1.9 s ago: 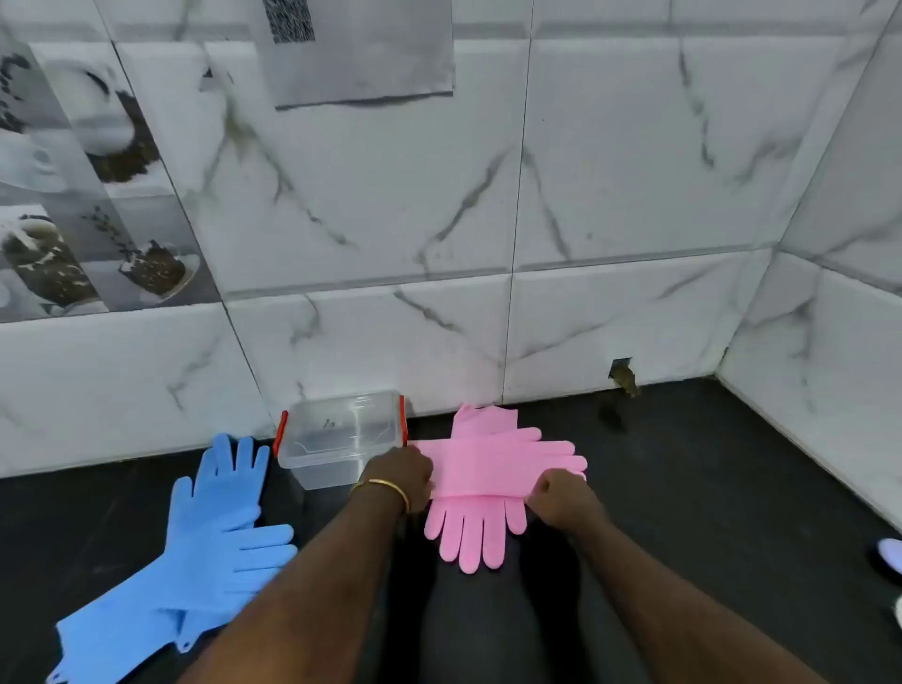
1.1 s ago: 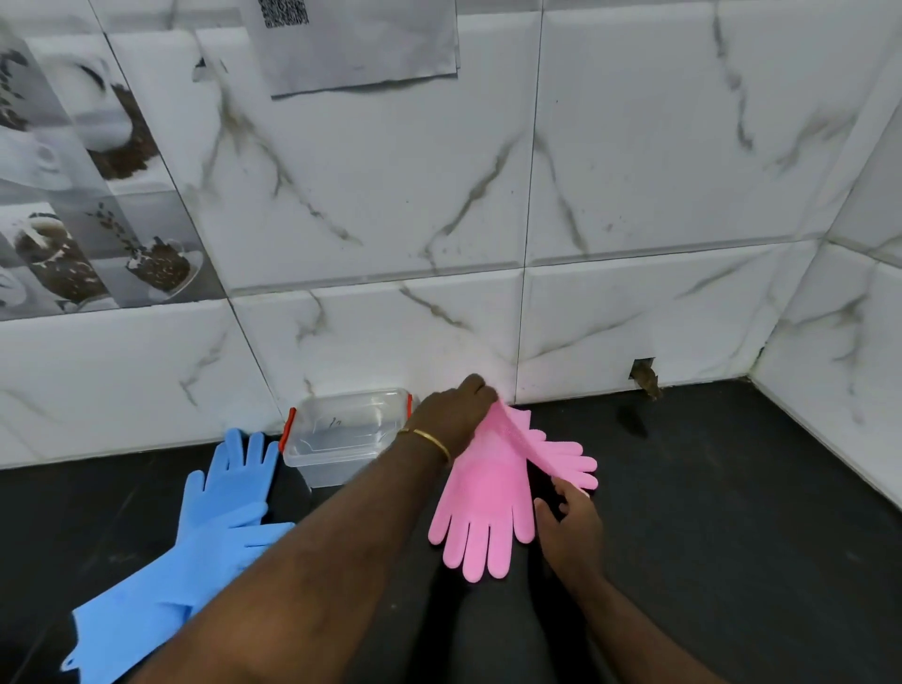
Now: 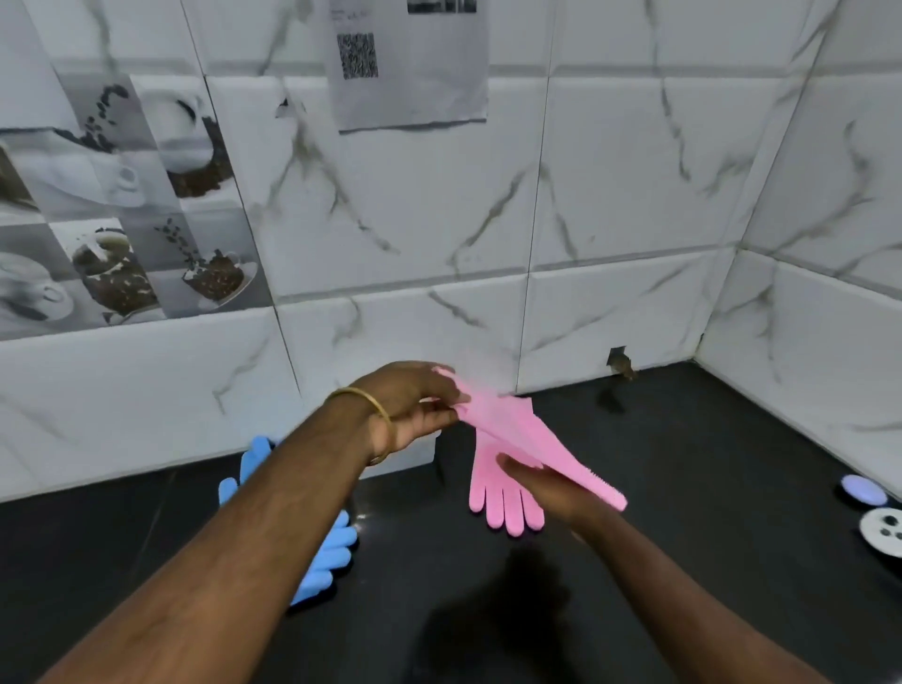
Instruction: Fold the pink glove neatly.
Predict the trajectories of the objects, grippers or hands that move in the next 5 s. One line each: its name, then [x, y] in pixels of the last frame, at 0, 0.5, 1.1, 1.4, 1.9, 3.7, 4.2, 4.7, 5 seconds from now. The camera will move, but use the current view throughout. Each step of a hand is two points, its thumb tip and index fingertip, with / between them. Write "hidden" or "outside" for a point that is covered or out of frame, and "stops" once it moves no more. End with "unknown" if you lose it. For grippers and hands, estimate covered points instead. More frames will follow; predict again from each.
pink rubber glove: [533, 441] [540, 546] [560, 584] [565, 588] [553, 578] [566, 626] stops
pink rubber glove: [503, 477] [503, 477] [503, 477] [503, 477] [518, 460] hidden [575, 425] [556, 431] [556, 520]
left hand: [461, 402]/[464, 380] [437, 557]/[452, 521] [450, 628]/[440, 567] [451, 641]/[426, 579] [454, 609]/[424, 579] unknown

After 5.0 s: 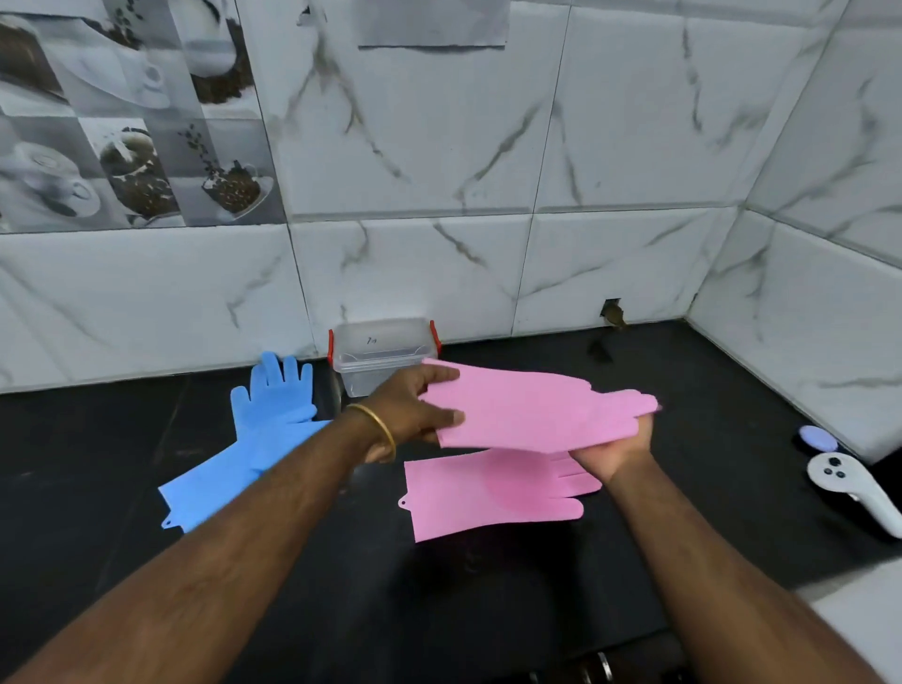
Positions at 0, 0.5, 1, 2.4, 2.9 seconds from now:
pink rubber glove: [496, 491] [496, 491] [496, 491] [501, 506] [516, 475]
pink rubber glove: [533, 409] [510, 472] [507, 476] [502, 481] [498, 456]
left hand: [460, 419]/[458, 376] [447, 513]/[441, 454] [442, 524]/[430, 464] [424, 472]/[410, 463] [425, 472]/[425, 453]
right hand: [639, 388]/[606, 395] [586, 444]/[582, 438] [576, 447]/[577, 440] [578, 461]/[584, 470] [558, 430]/[569, 433]

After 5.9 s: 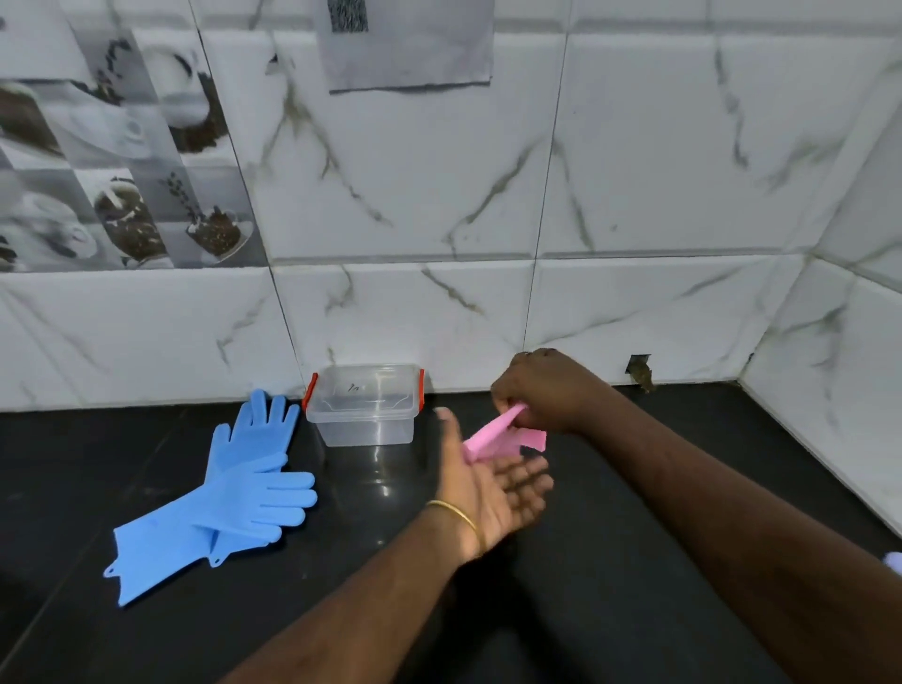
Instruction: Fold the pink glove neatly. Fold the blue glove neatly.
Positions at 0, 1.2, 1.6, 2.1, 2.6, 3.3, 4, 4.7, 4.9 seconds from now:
pink rubber glove: [500, 436] [517, 435] [518, 507] [507, 506] [466, 511] stops
blue rubber glove: [209, 522] [209, 522] [209, 522] [209, 522] [199, 520] [215, 476] [197, 453] [221, 362] [273, 416]
left hand: [461, 409]/[535, 462] [480, 464]/[481, 437] [487, 540]/[480, 521] [397, 502]/[407, 509] [210, 524]/[223, 517] [220, 444]/[215, 457] [191, 366]/[206, 370] [176, 423]/[274, 461] [199, 455]/[250, 441]
right hand: [516, 413]/[512, 413] [541, 449]/[540, 433] [545, 528]/[553, 519] [498, 484]/[518, 471] [288, 546]/[316, 512] [224, 541]/[230, 541] [304, 399]/[237, 398] [287, 322]/[264, 321] [355, 365]/[337, 356]

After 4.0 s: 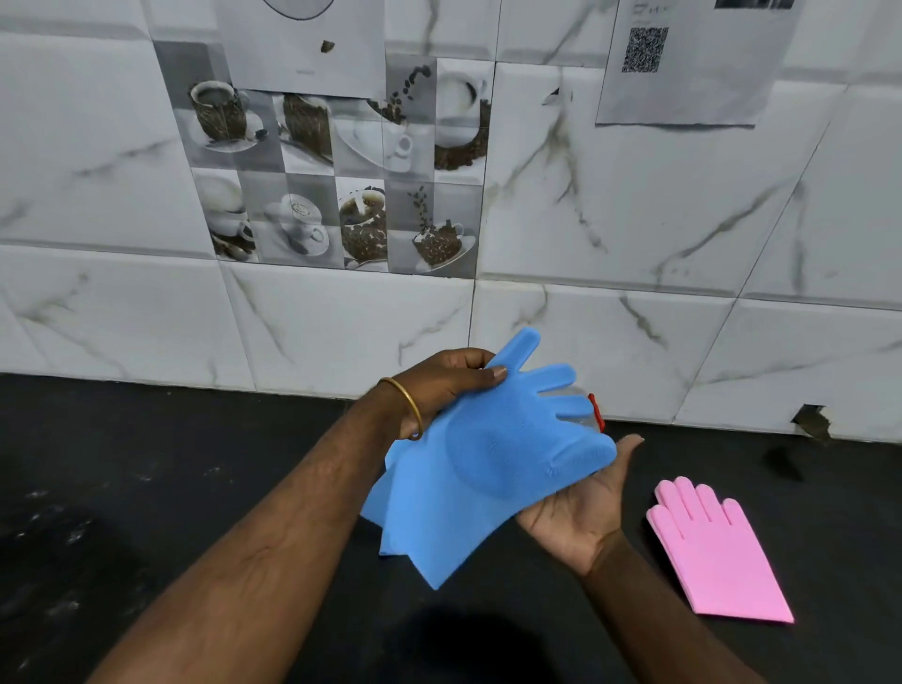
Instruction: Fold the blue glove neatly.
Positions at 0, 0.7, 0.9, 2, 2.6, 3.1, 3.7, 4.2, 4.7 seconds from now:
blue rubber glove: [486, 458] [543, 377] [557, 433] [596, 567] [604, 586] stops
blue rubber glove: [381, 496] [381, 496] [381, 496] [433, 482] [432, 469] [437, 442] [492, 399] [599, 411] [643, 480]
left hand: [508, 375]/[506, 379] [438, 424]/[506, 472] [479, 459]/[485, 449] [454, 546]/[442, 521] [443, 533]/[454, 501] [422, 466]/[443, 436] [485, 320]/[481, 322] [557, 363]/[559, 342] [548, 455]/[538, 422]
right hand: [617, 420]/[504, 408] [611, 344]/[564, 338] [645, 391]/[608, 379] [643, 564]/[675, 550] [633, 564]/[664, 556] [580, 568]/[600, 547] [427, 511]/[433, 458] [544, 423]/[551, 416] [710, 487]/[677, 465]

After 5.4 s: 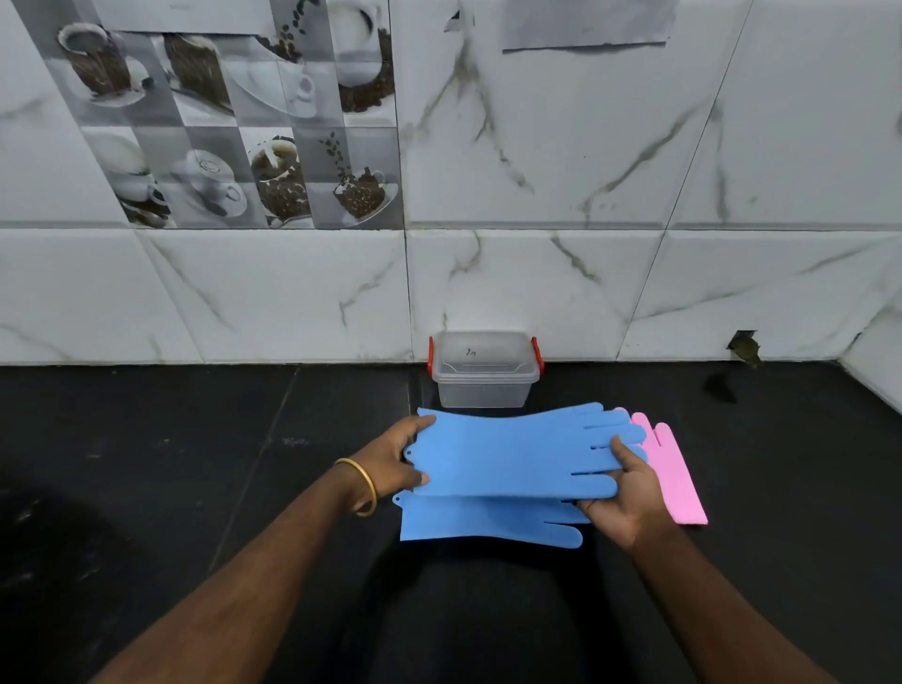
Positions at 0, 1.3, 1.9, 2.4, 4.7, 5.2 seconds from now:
blue rubber glove: [493, 519] [493, 519] hidden hidden [519, 483] [498, 508]
blue rubber glove: [519, 454] [498, 495] [498, 496] [497, 495] hidden hidden
left hand: [424, 481]/[431, 419] [419, 518]/[409, 465] [410, 470]/[406, 467] [427, 494]/[413, 449] [583, 507]/[546, 456] unknown
right hand: [607, 433]/[575, 431] [576, 485]/[581, 480] [595, 499]/[600, 497] [598, 500]/[618, 493] [542, 440]/[537, 424] [486, 489]/[464, 486]

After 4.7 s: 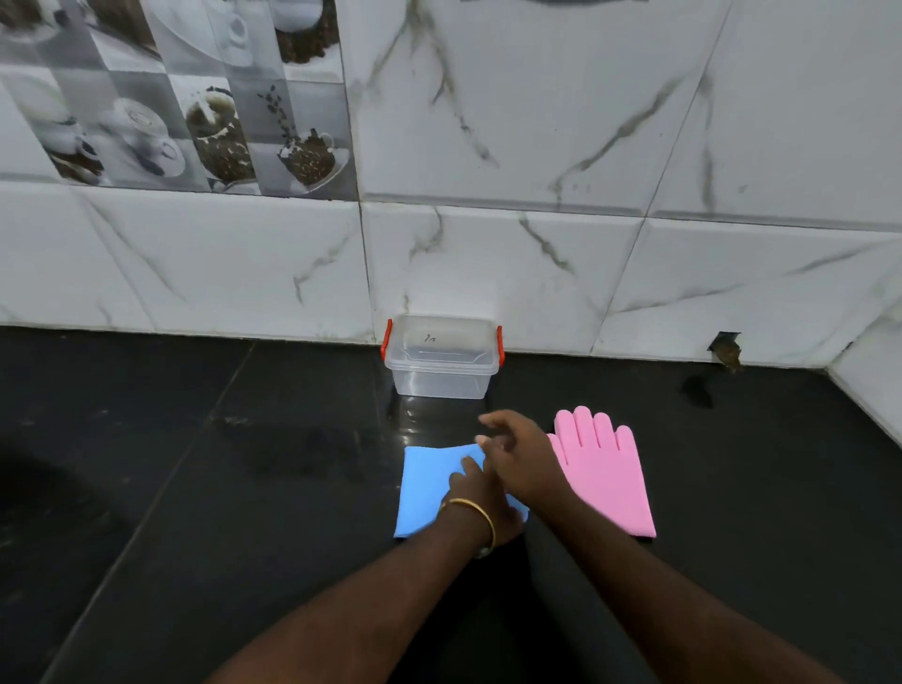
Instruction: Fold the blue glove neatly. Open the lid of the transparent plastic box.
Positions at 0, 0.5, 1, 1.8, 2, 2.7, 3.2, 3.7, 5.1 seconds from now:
blue rubber glove: [444, 487] [419, 510] [439, 428] [374, 404] [352, 439] [315, 465] [310, 469] [286, 454] [286, 454]
transparent plastic box with red clips: [443, 355] [443, 355] [443, 355] [443, 355] [443, 355] [443, 355] [443, 355] [438, 349] [436, 433]
right hand: [483, 439]/[481, 421] [422, 485]/[402, 481] [454, 404]/[447, 396] [383, 392]/[367, 406] [344, 448]/[346, 441] [305, 484]/[320, 471] [346, 465]/[365, 454] [460, 353]/[501, 322] [452, 422]/[489, 388]

